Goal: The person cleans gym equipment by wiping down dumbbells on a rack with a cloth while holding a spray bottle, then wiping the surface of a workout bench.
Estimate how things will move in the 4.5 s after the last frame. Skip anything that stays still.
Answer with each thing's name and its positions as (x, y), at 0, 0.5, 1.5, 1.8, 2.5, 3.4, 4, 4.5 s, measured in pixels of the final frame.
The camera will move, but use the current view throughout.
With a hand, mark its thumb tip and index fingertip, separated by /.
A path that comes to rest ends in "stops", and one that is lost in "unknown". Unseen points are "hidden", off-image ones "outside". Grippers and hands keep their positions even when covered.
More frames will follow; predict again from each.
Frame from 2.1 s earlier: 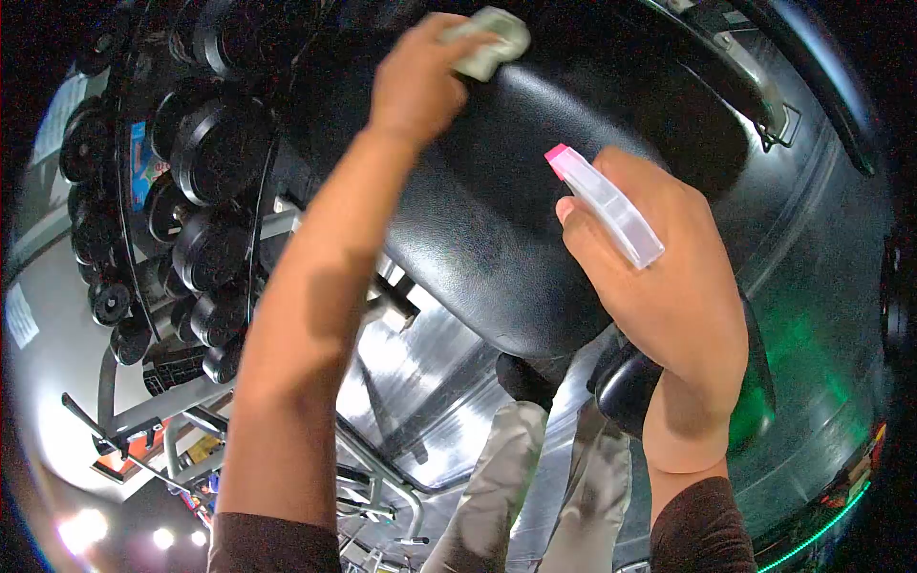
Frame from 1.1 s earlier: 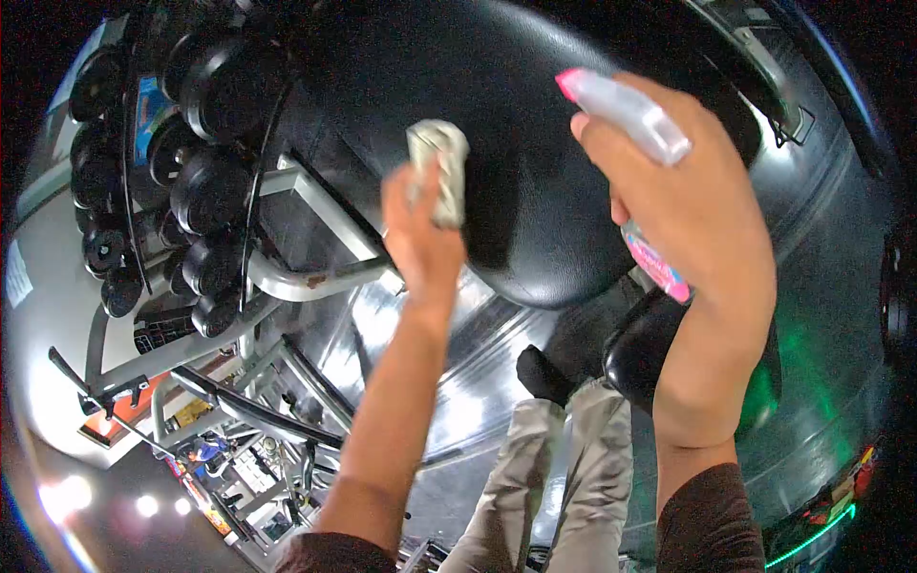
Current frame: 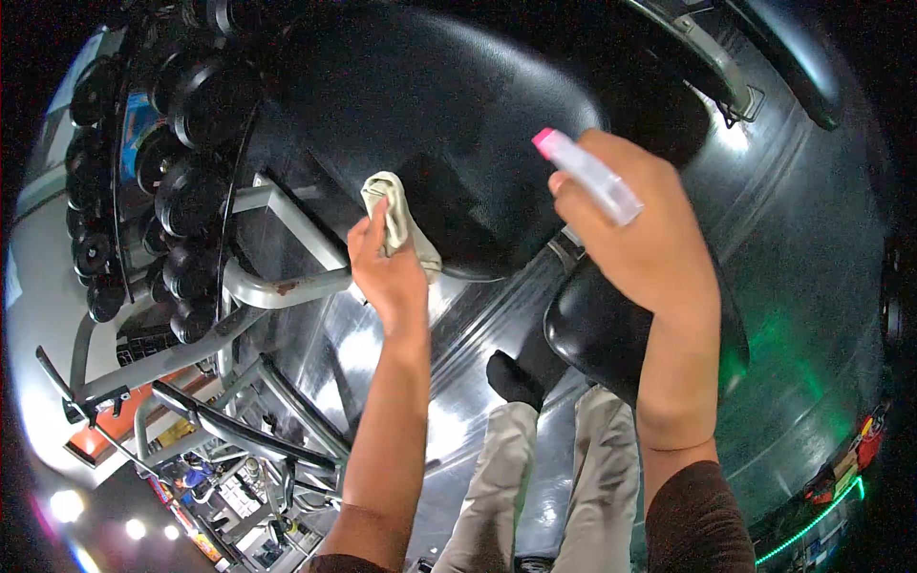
pale green cloth: (397, 218) (373, 191) (520, 194) (371, 107) (436, 29) (363, 178) (397, 238) (495, 102)
clear spray bottle with pink nozzle: (593, 186) (584, 222) (596, 219) (596, 220) (602, 220) (595, 221) (575, 232) (580, 233)
left hand: (398, 226)/(381, 193) (379, 185)/(364, 172) (501, 238)/(516, 182) (368, 129)/(371, 87) (413, 56)/(441, 16) (375, 183)/(349, 158) (404, 234)/(389, 230) (482, 133)/(505, 94)
right hand: (562, 180)/(585, 179) (563, 218)/(594, 208) (573, 209)/(598, 199) (578, 212)/(603, 203) (582, 210)/(607, 200) (563, 223)/(588, 208) (548, 226)/(579, 214) (555, 222)/(586, 214)

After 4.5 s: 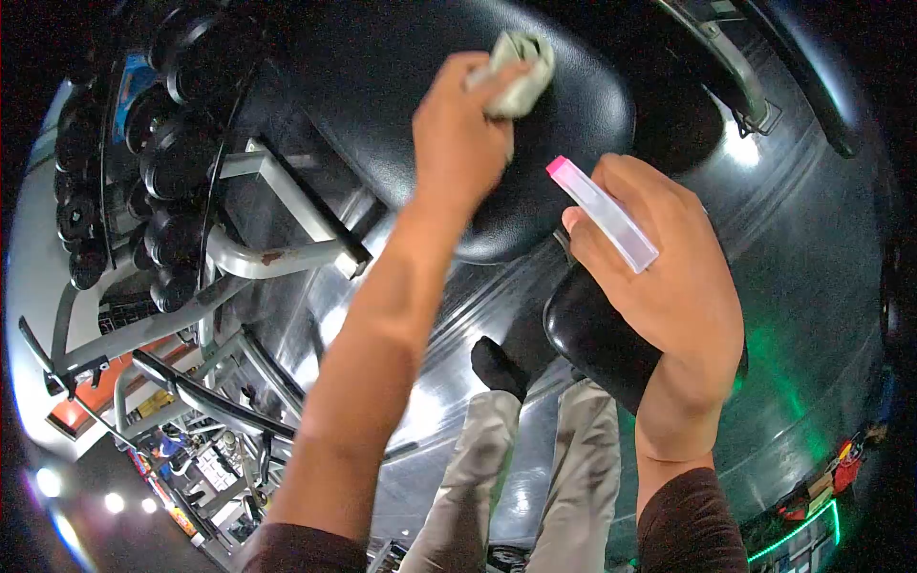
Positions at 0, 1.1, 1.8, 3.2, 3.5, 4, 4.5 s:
pale green cloth: (517, 73) (631, 214) (603, 136) (437, 283) (487, 371) (510, 395) (680, 323)
clear spray bottle with pink nozzle: (606, 222) (743, 375) (723, 383) (625, 473) (647, 476) (642, 479) (651, 486)
left hand: (499, 105)/(530, 66) (597, 226)/(640, 202) (571, 161)/(609, 129) (446, 276)/(430, 273) (493, 366)/(485, 360) (515, 393)/(510, 383) (658, 340)/(698, 314)
right hand: (580, 207)/(614, 201) (734, 337)/(731, 344) (708, 347)/(709, 357) (619, 454)/(626, 462) (653, 454)/(647, 462) (638, 459)/(641, 467) (649, 468)/(650, 473)

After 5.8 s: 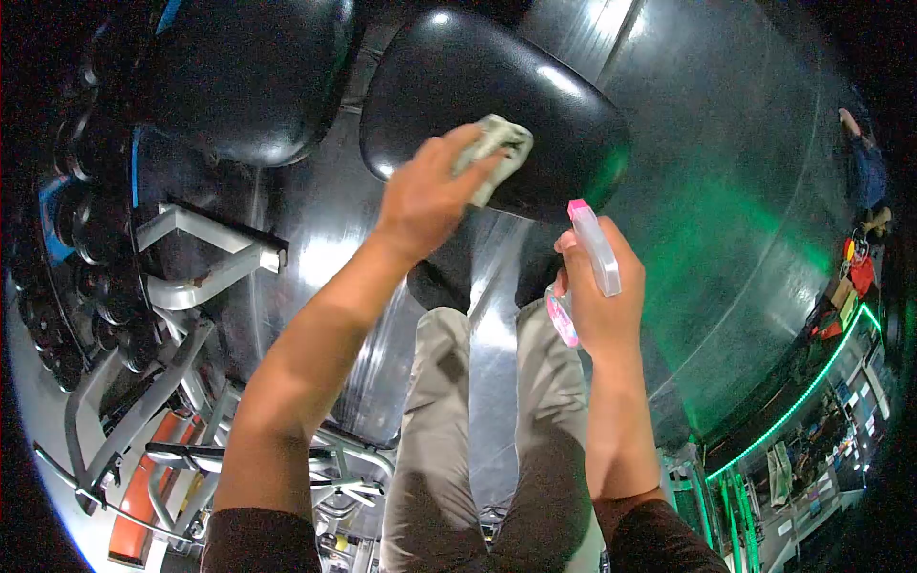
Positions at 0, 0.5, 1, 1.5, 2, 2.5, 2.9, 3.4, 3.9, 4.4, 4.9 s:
pale green cloth: (496, 155) (425, 140) (359, 131) (346, 115) (479, 222) (501, 276) (385, 108) (532, 187) (464, 165) (432, 49) (579, 118)
clear spray bottle with pink nozzle: (586, 266) (570, 255) (567, 250) (548, 213) (583, 193) (577, 148) (657, 144) (690, 190) (702, 172) (697, 154) (697, 145)
left hand: (458, 179)/(508, 151) (408, 13)/outside (371, 162)/(370, 113) (356, 130)/(342, 115) (484, 214)/(476, 215) (495, 271)/(489, 273) (390, 122)/(373, 94) (551, 221)/(533, 173) (497, 187)/(454, 152) (438, 73)/(417, 33) (582, 165)/(595, 115)
right hand: (566, 232)/(569, 247) (548, 218)/(553, 236) (544, 217)/(548, 229) (517, 186)/(527, 201) (551, 163)/(552, 174) (530, 133)/(539, 142) (618, 139)/(626, 144) (659, 186)/(661, 188) (672, 175)/(677, 174) (671, 160)/(678, 157) (672, 152)/(679, 147)

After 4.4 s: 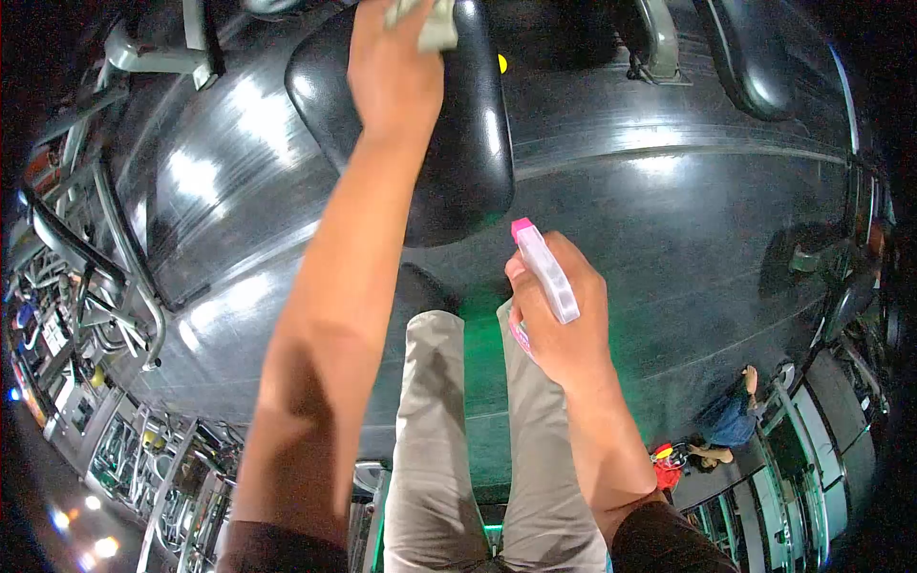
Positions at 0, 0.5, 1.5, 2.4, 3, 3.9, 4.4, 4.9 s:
pale green cloth: (428, 20) (479, 170) (462, 195) (364, 242) (281, 116) (348, 113) (509, 222) (379, 196)
clear spray bottle with pink nozzle: (542, 284) (549, 277) (552, 275) (492, 250) (510, 281) (516, 319) (543, 317) (534, 317)
left hand: (412, 41)/outside (445, 206)/(493, 180) (425, 226)/(460, 207) (382, 238)/(362, 217) (301, 123)/(290, 104) (351, 136)/(361, 96) (483, 245)/(498, 240) (368, 220)/(392, 181)
right hand: (511, 267)/(522, 270) (519, 263)/(530, 264) (521, 257)/(531, 260) (458, 243)/(479, 254) (477, 275)/(494, 278) (496, 307)/(497, 312) (519, 294)/(524, 299) (510, 302)/(521, 305)

